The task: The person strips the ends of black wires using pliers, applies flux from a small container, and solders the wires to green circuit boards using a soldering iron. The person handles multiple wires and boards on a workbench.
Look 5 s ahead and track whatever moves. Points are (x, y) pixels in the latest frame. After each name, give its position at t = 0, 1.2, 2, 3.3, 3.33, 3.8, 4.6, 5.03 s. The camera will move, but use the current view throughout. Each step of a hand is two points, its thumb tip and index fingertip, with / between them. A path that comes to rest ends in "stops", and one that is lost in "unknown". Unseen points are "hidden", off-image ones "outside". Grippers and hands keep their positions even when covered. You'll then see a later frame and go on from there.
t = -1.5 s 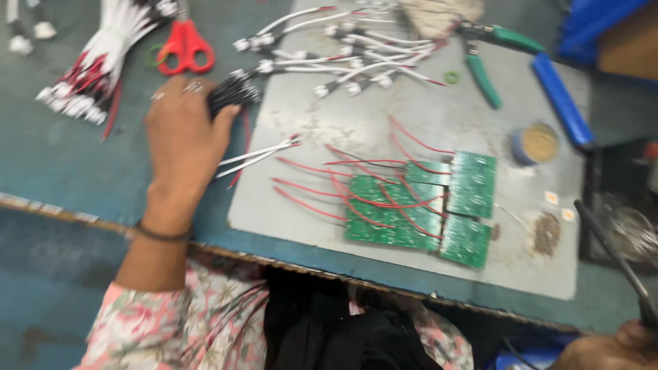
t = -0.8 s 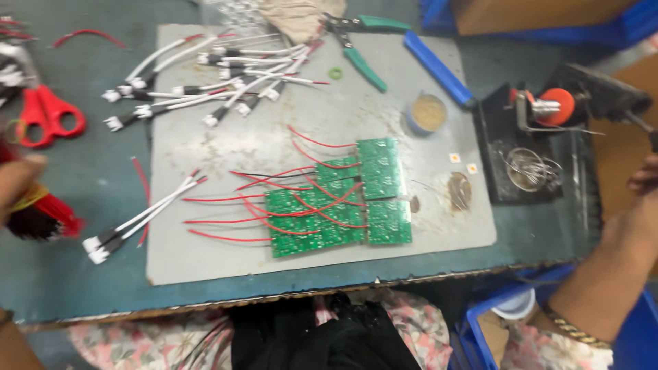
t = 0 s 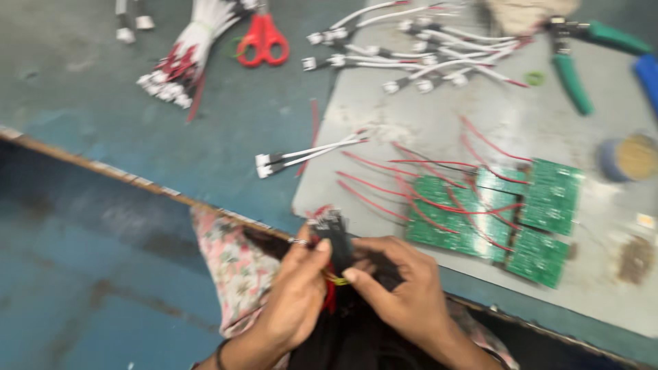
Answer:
banded bundle of red and black wires: (333, 262) (325, 270) (323, 267) (324, 267) (324, 267) (325, 268) (325, 267) (320, 269)
left hand: (322, 244)/(331, 218) (329, 265)/(325, 228) (331, 266)/(326, 228) (329, 258)/(322, 226) (328, 257)/(321, 226) (331, 255)/(325, 229) (327, 256)/(324, 224) (318, 256)/(319, 223)
right hand: (348, 271)/(355, 242) (343, 268)/(341, 248) (339, 271)/(344, 249) (347, 262)/(351, 255) (347, 261)/(352, 256) (343, 259)/(350, 257) (342, 257)/(348, 254) (337, 271)/(346, 262)

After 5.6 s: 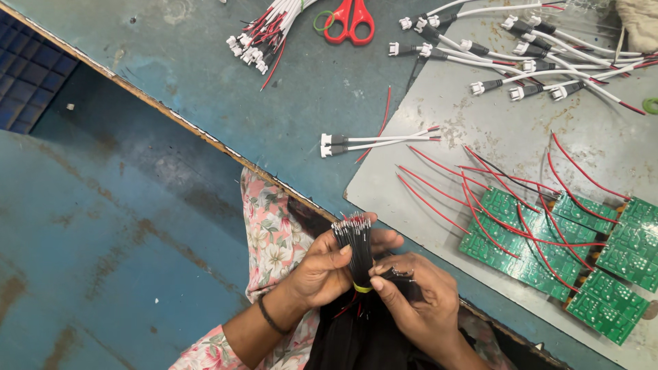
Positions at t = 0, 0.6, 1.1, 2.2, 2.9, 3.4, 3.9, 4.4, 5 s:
banded bundle of red and black wires: (358, 267) (358, 266) (371, 267) (371, 264) (345, 250) (345, 251) (339, 253) (338, 251) (345, 257)
small bunch of black wires: (401, 283) (398, 288) (412, 272) (420, 256) (587, 245) (426, 226) (374, 245) (382, 242) (438, 222)
left hand: (349, 249)/(375, 216) (349, 252)/(373, 229) (375, 255)/(382, 227) (379, 261)/(384, 236) (359, 254)/(356, 238) (360, 245)/(356, 225) (333, 233)/(344, 208) (335, 235)/(344, 218) (346, 253)/(357, 218)
right hand: (375, 279)/(381, 270) (369, 282)/(378, 275) (392, 266)/(395, 260) (401, 251)/(402, 244) (574, 242)/(571, 237) (429, 226)/(416, 221) (347, 238)/(353, 226) (362, 237)/(363, 238) (433, 226)/(429, 222)

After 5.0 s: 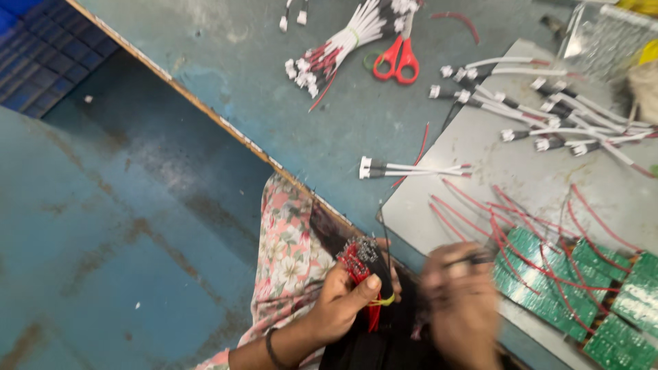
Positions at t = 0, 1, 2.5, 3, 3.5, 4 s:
banded bundle of red and black wires: (371, 283) (367, 287) (390, 265) (389, 247) (391, 245) (332, 165)
small bunch of black wires: (468, 261) (425, 279) (443, 250) (452, 232) (461, 229) (469, 218)
left hand: (375, 278)/(384, 247) (383, 290)/(383, 249) (396, 284)/(393, 245) (392, 280)/(389, 242) (392, 286)/(389, 244) (379, 159)/(384, 107)
right hand: (463, 264)/(458, 259) (390, 279)/(391, 261) (407, 250)/(404, 243) (419, 234)/(418, 233) (425, 231)/(428, 223) (459, 230)/(441, 218)

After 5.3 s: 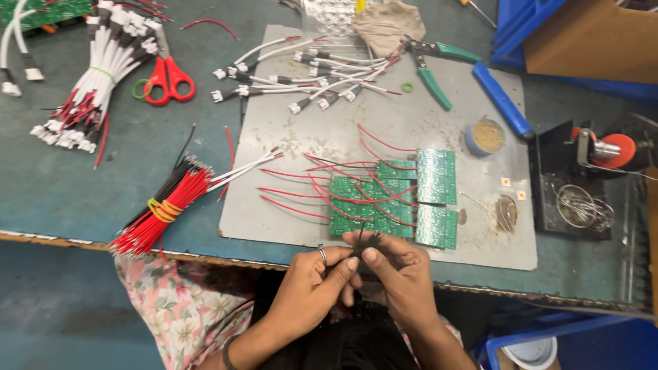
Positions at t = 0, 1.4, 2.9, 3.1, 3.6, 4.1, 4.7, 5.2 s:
small bunch of black wires: (362, 252) (372, 251) (347, 254) (331, 250) (323, 245) (323, 246) (356, 269) (369, 280)
green-handled pliers: (429, 61) (429, 61) (429, 61) (429, 61) (440, 70) (521, 99) (429, 310) (409, 315)
left hand: (357, 262)/(367, 269) (371, 256)/(362, 257) (355, 256)/(357, 252) (338, 251)/(344, 251) (338, 245)/(340, 255) (343, 249)/(342, 250) (378, 272)/(373, 278) (388, 286)/(393, 293)
right hand: (365, 251)/(354, 236) (380, 240)/(377, 226) (366, 251)/(351, 243) (419, 151)/(421, 113) (451, 98)/(445, 51) (522, 137)/(524, 63) (438, 359)/(411, 287) outside/(385, 300)

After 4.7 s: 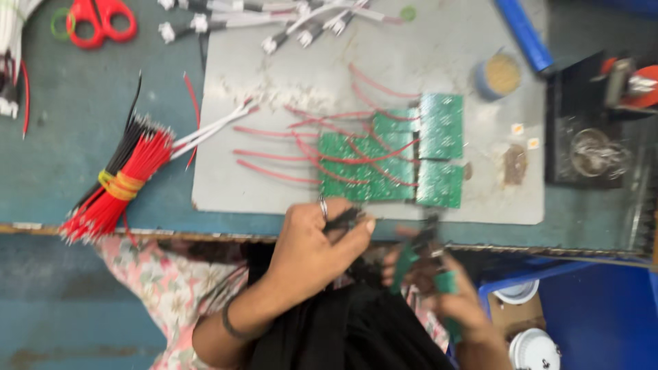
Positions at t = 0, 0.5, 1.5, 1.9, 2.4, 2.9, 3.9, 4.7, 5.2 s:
small bunch of black wires: (344, 221) (359, 231) (362, 232) (365, 232) (386, 225) (382, 230) (381, 237) (378, 238) (379, 243)
green-handled pliers: (427, 262) (404, 267) (404, 268) (406, 267) (445, 270) (430, 269) (419, 267) (419, 268) (422, 277)
left hand: (370, 223)/(364, 229) (381, 237)/(386, 243) (383, 240)/(388, 246) (386, 240)/(390, 247) (398, 230)/(394, 219) (401, 235)/(397, 233) (398, 240)/(398, 241) (394, 243)/(396, 241) (393, 253)/(392, 246)
right hand: (432, 302)/(403, 231) (407, 317)/(377, 245) (401, 316)/(377, 255) (404, 315)/(382, 249) (434, 322)/(404, 247) (426, 325)/(392, 251) (416, 315)/(393, 249) (419, 316)/(391, 251) (426, 323)/(390, 260)

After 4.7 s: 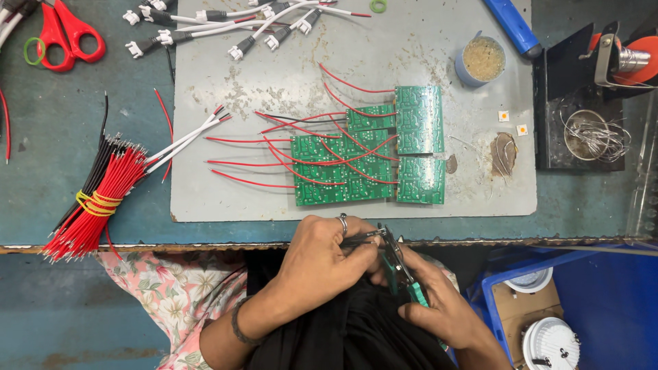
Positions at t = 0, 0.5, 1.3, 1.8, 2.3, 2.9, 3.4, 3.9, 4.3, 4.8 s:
small bunch of black wires: (357, 239) (359, 245) (366, 229) (360, 232) (357, 239) (357, 240) (357, 240) (366, 240) (373, 238) (370, 236)
green-handled pliers: (399, 269) (402, 279) (419, 269) (404, 268) (401, 269) (398, 266) (399, 266) (412, 267) (422, 268) (416, 278)
left hand: (372, 244)/(377, 242) (373, 255)/(374, 248) (377, 238)/(376, 228) (376, 231)/(370, 222) (371, 237)/(371, 230) (374, 241)/(379, 236) (378, 240)/(384, 241) (382, 245)/(385, 240) (384, 240)/(388, 231) (384, 233)/(376, 229)
right hand: (406, 316)/(379, 251) (413, 324)/(379, 260) (426, 321)/(393, 251) (414, 320)/(377, 249) (412, 321)/(379, 244) (404, 313)/(379, 249) (403, 313)/(382, 243) (405, 303)/(393, 248) (425, 311)/(400, 248) (426, 328)/(389, 258)

